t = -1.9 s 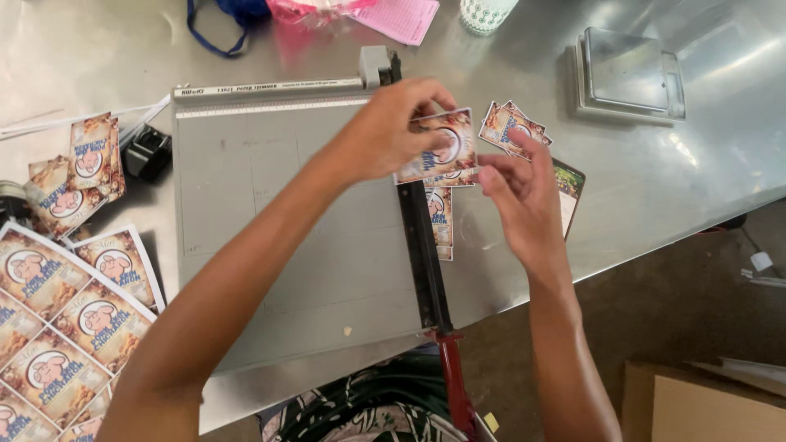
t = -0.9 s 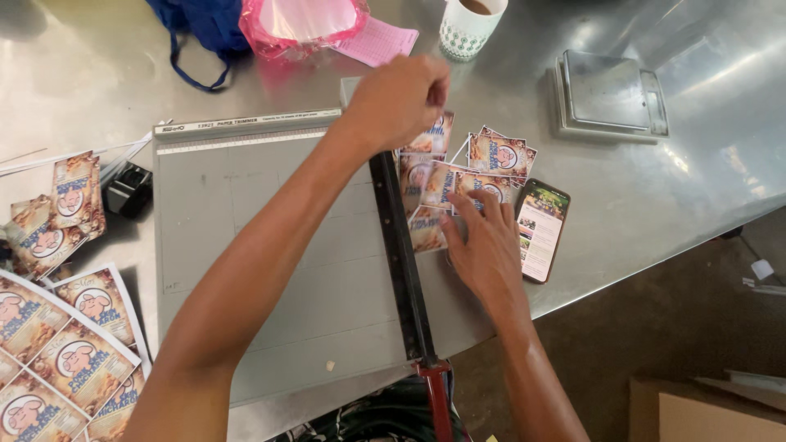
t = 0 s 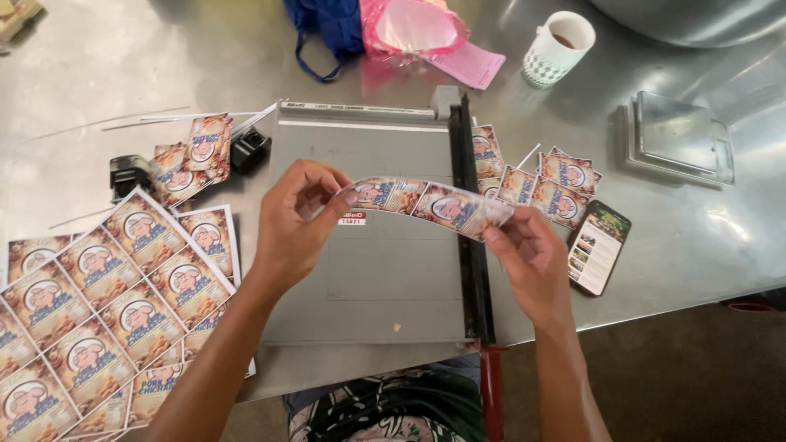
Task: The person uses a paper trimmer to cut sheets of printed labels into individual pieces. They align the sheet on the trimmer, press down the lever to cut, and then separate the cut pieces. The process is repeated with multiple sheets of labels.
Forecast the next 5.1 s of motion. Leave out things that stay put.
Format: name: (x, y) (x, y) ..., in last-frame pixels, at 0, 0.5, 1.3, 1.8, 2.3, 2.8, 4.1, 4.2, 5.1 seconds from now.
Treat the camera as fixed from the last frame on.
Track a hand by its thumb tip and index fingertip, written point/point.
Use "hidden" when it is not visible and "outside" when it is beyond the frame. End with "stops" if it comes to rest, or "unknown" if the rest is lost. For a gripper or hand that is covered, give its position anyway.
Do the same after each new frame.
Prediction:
paper trimmer blade lever with red handle: (485, 307) (485, 307) (485, 307) (485, 307) (485, 307) (485, 307) (518, 288) (522, 280) (510, 294)
two-label strip: (426, 203) (406, 217) (409, 223) (408, 225) (408, 226) (408, 226) (388, 227) (398, 229) (470, 199)
left hand: (351, 197)/(334, 193) (339, 221)/(332, 204) (340, 222)/(336, 207) (339, 225)/(334, 210) (342, 227)/(335, 212) (341, 226)/(336, 212) (333, 213)/(330, 200) (344, 218)/(343, 200) (426, 185)/(430, 172)
right hand: (495, 230)/(493, 212) (478, 234)/(479, 222) (481, 234)/(483, 224) (481, 234)/(482, 223) (481, 236)/(482, 224) (482, 236)/(483, 224) (591, 418)/(559, 342) (614, 413)/(561, 344) (551, 418)/(534, 371)

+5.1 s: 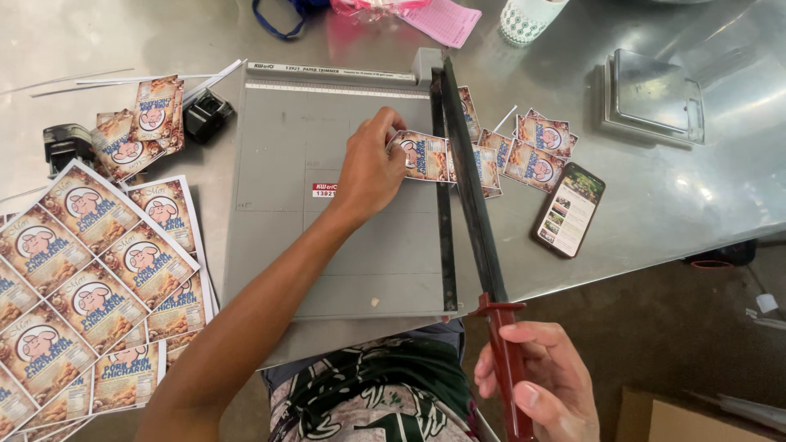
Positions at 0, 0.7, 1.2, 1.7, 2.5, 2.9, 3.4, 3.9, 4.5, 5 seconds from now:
paper trimmer blade lever with red handle: (485, 258) (476, 262) (469, 266) (462, 282) stops
two-label strip: (442, 160) (442, 158) (440, 154) (470, 168) (504, 177) stops
two-label strip: (468, 115) (468, 115) (468, 115) (468, 115) (468, 115) (468, 115) (462, 124) (539, 30) (508, 164) (499, 203)
thin white paper offcut: (505, 118) (505, 118) (505, 118) (505, 118) (494, 112) (488, 109) (482, 93) (471, 65) stops
left hand: (396, 146)/(400, 131) (397, 146)/(399, 129) (393, 144)/(398, 128) (443, 153)/(451, 136) (438, 127)/(435, 109) (435, 127)/(432, 107) (435, 129)/(433, 110) (444, 107)/(440, 94) (469, 189)/(479, 167) (459, 236)/(471, 209)
right hand: (525, 378)/(509, 333) (504, 380)/(493, 338) (485, 378)/(480, 342) (518, 280)/(558, 232) (459, 111)/(482, 104) (492, 70)/(506, 64) (455, 110)/(463, 113) (572, 29)/(587, 27) (552, 116)/(567, 105) (540, 157)/(562, 144)

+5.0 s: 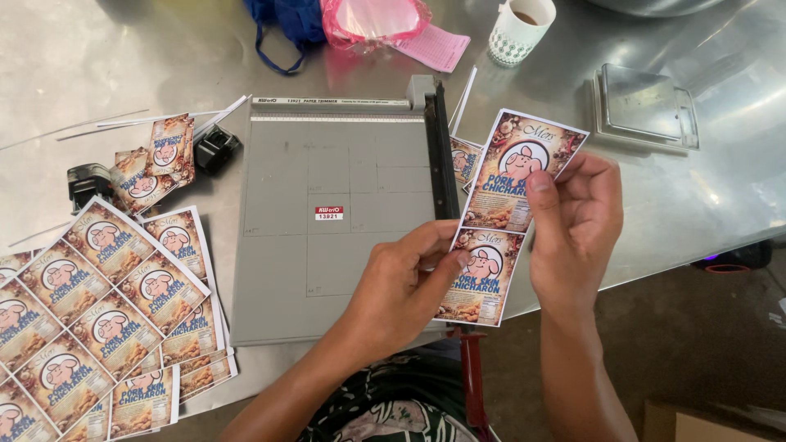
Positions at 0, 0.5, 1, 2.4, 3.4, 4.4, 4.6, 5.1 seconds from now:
paper trimmer blade lever with red handle: (467, 322) (467, 322) (467, 322) (465, 292) (499, 267) (487, 278) stops
two-label strip: (499, 225) (500, 227) (490, 228) (366, 192) (456, 176) stops
left hand: (463, 255)/(474, 229) (465, 260)/(475, 231) (457, 257)/(468, 234) (335, 188)/(340, 182) (422, 160)/(430, 152) stops
right hand: (538, 177)/(559, 163) (539, 175)/(559, 162) (528, 179)/(549, 166) (468, 388)/(486, 319) (537, 391)/(526, 326) (514, 389)/(509, 329) (516, 391)/(511, 331) (500, 386)/(501, 335)

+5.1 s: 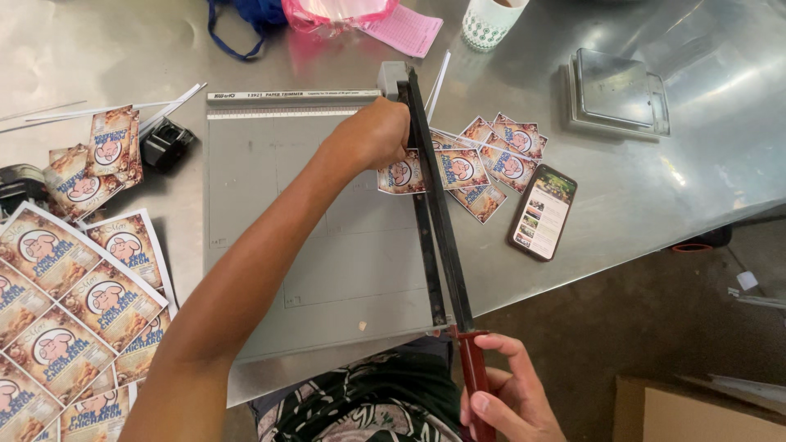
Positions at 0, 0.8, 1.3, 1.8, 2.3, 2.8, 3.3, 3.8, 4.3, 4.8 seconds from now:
paper trimmer blade lever with red handle: (457, 292) (456, 290) (474, 286) (449, 290) (312, 343) stops
two-label strip: (430, 169) (459, 149) (463, 168) (457, 133) stops
stack of printed label sheets: (55, 307) (55, 307) (55, 307) (55, 307) (55, 307) (117, 269) (117, 296) (154, 311) (160, 294) (171, 310)
left hand: (390, 156)/(393, 151) (456, 135)/(462, 111) (443, 193)/(457, 137) (482, 137)/(480, 87) (36, 284)/outside outside outside outside outside outside
right hand: (476, 389)/(475, 334) (458, 381)/(455, 344) (460, 390)/(456, 350) (456, 387)/(458, 349) (483, 306)/(487, 275) (403, 346)/(390, 321) (173, 324)/(167, 280) (107, 252)/(119, 229) (28, 305)/(24, 250) (165, 405)/(186, 318)

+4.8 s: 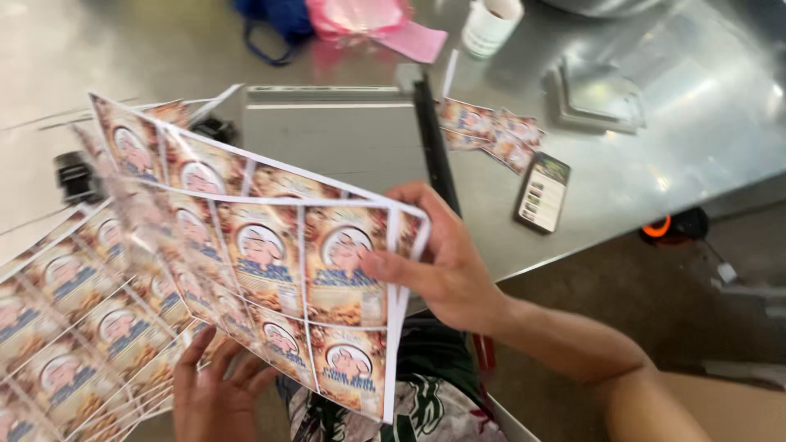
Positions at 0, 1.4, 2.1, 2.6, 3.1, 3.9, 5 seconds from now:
stack of printed label sheets: (246, 264) (473, 291) (489, 224) (467, 213) (509, 171) (468, 193) (491, 163)
single printed label sheet: hidden (344, 277) (165, 200) (191, 210) stops
left hand: (199, 367)/(209, 333) (369, 310)/(361, 290) (81, 188)/(46, 176) (367, 200)/(361, 110) (391, 180)/(380, 157) (403, 178)/(391, 154) (400, 183)/(396, 169)
right hand: (370, 261)/(379, 211) (538, 276)/(532, 256) (572, 242)/(580, 217) (556, 212)/(566, 178) (592, 197)/(632, 155) (556, 191)/(559, 181) (532, 220)/(544, 190)

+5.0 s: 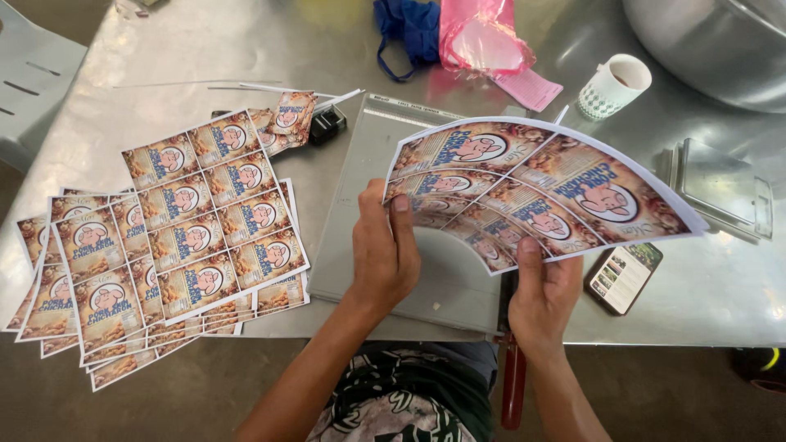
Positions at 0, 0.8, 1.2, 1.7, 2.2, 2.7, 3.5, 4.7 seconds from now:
stack of printed label sheets: (504, 190) (490, 191) (496, 190) (488, 185) (444, 186) (420, 229) (419, 212) (414, 220)
left hand: (401, 201)/(399, 188) (404, 208)/(395, 194) (405, 207)/(397, 194) (405, 205)/(397, 194) (383, 194)/(385, 190) (439, 257)/(440, 236) (458, 263)/(455, 220) (457, 267)/(454, 225)
right hand: (526, 245)/(539, 217) (515, 247)/(522, 222) (517, 249)/(521, 222) (512, 244)/(514, 218) (496, 219)/(489, 193) (461, 217)/(454, 209) (543, 315)/(556, 301) (508, 243)/(510, 257)

